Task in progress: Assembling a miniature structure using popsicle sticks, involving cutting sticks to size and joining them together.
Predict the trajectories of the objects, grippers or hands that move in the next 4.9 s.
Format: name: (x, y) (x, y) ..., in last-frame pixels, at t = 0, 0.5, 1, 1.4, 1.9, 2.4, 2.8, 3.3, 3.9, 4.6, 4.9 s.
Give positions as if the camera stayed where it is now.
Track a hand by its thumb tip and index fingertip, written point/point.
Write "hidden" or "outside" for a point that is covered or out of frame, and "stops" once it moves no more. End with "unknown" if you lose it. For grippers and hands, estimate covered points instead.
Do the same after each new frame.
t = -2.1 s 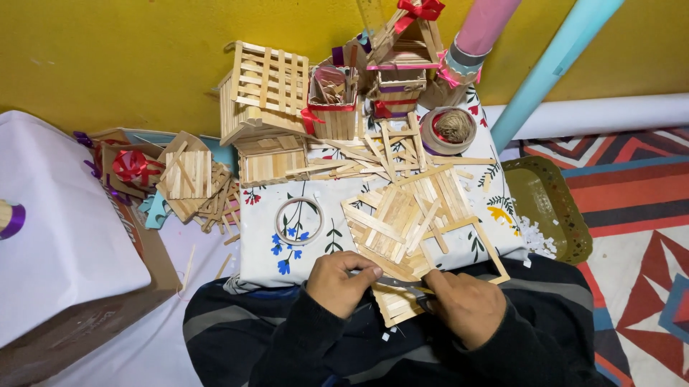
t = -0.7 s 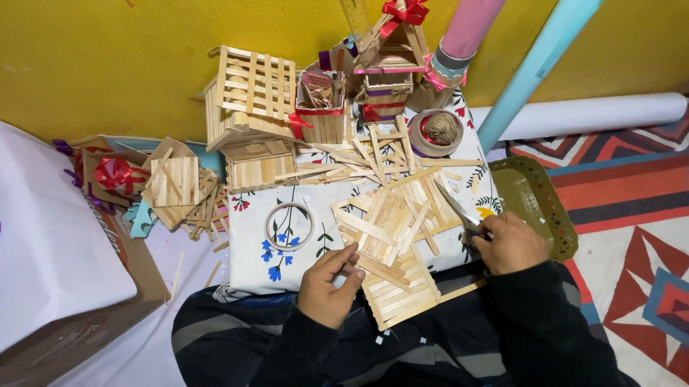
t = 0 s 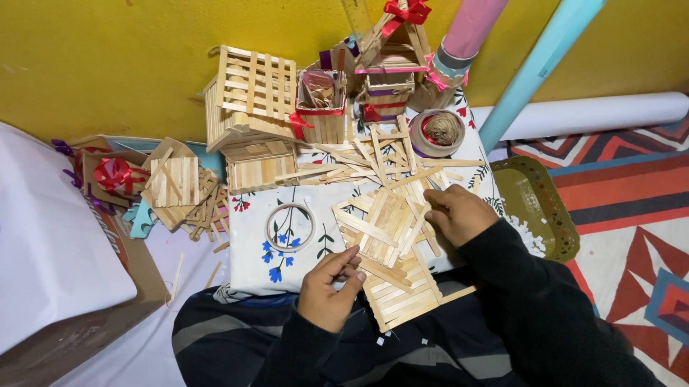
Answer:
wooden popsicle stick: (415, 228) (409, 230) (384, 242) (372, 302) (369, 323) (369, 325) (363, 329) (375, 303) (398, 301) (398, 308) (396, 314)
small piece of white tape: hidden hidden (359, 248) (364, 255) (378, 267) (393, 281) (407, 292) (399, 283) (390, 274) hidden hidden
left hand: (359, 280)/(359, 250) (350, 276)/(347, 245) (360, 277)/(329, 228) (364, 274)/(373, 243) (385, 317)/(404, 275) (388, 325)/(412, 285) (368, 304)/(411, 284) (377, 281)/(391, 267) (386, 290)/(385, 280) (389, 295)/(389, 283) (389, 299)/(391, 293)
right hand: (432, 214)/(430, 195) (437, 220)/(423, 211) (420, 266)/(417, 261) (397, 311)/(391, 305) (409, 290)/(401, 276) (410, 298)/(411, 291) (412, 302)/(416, 300) (415, 290)/(417, 291) (400, 276)/(393, 279) (397, 280)/(393, 280) (396, 286)/(393, 282)

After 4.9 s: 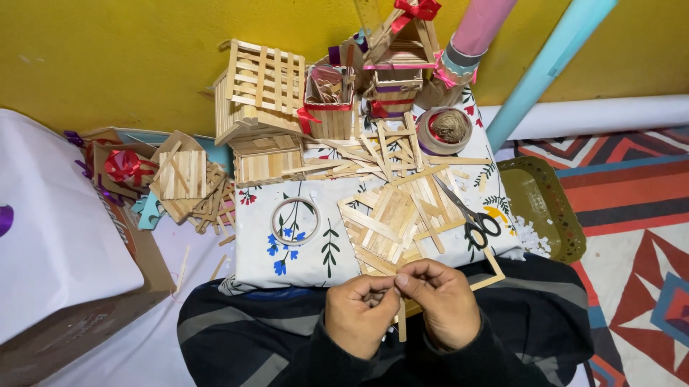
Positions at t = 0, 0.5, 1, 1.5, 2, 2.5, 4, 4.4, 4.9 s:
wooden popsicle stick: (402, 309) (407, 324) (409, 326) (392, 322) (360, 270) (371, 275) (377, 272) (371, 284) (380, 279)
small piece of white tape: hidden hidden (413, 284) (406, 286) (387, 285) hidden hidden hidden hidden
left hand: (394, 294)/(397, 288) (402, 303)/(392, 288) (411, 307)/(409, 294) (402, 304)/(408, 295) (364, 267)/(365, 260) (378, 278)/(362, 259) (381, 270)/(371, 250) (380, 275)/(376, 245) (387, 285)/(394, 256)
right hand: (402, 282)/(399, 278) (407, 280)/(404, 291) (431, 266)/(412, 282) (414, 289)/(404, 265) (413, 284)/(404, 270) (455, 189)/(456, 186) (462, 186)/(463, 184) (457, 187)/(457, 183) (398, 257)/(395, 259)

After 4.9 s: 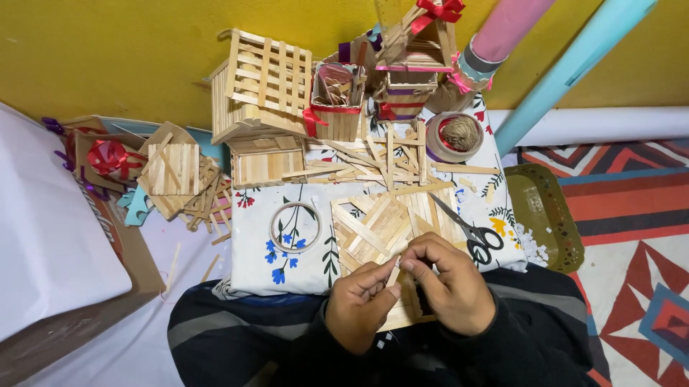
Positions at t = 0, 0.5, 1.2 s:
wooden popsicle stick: (388, 286) (389, 287) (395, 301)
left hand: (395, 293)/(402, 262) (397, 297)/(404, 264) (404, 303)/(411, 300)
right hand: (408, 265)/(405, 267) (406, 268)/(407, 269) (412, 273)/(409, 287)

